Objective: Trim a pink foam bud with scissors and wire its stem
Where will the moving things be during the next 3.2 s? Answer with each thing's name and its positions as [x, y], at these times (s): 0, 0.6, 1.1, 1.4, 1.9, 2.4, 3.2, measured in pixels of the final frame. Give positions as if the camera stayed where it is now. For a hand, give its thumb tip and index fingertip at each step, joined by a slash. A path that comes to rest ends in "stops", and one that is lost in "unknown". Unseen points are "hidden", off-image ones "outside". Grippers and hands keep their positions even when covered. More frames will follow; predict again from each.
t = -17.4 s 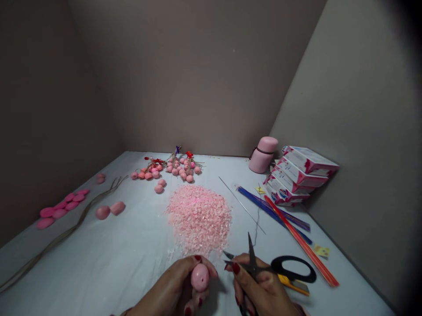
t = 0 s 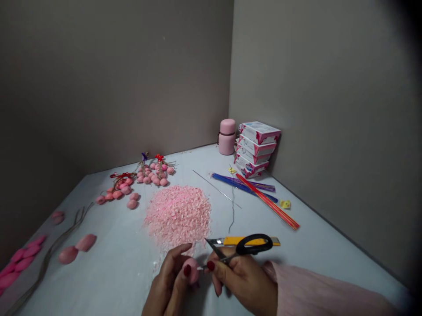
pink foam bud: hidden [181, 280] [178, 283] [177, 277] [176, 267] [182, 267] [187, 264]
black-handled scissors: [228, 259] [225, 258] [226, 257] [229, 250] [229, 251] [234, 254] [237, 259]
right hand: [207, 258]/[218, 287] [206, 255]/[209, 283] [207, 251]/[209, 279] [211, 242]/[212, 270] [211, 244]/[218, 280] [215, 247]/[214, 269] [217, 251]/[219, 279]

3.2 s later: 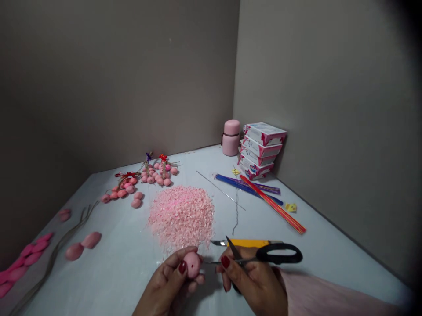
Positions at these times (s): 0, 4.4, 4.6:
pink foam bud: [191, 265] [200, 271] [200, 271]
black-handled scissors: [242, 262] [231, 257] [231, 257]
left hand: [188, 261]/[195, 251] [202, 272]/[205, 268] unknown
right hand: [221, 253]/[223, 281] [214, 246]/[215, 279] [213, 247]/[215, 277]

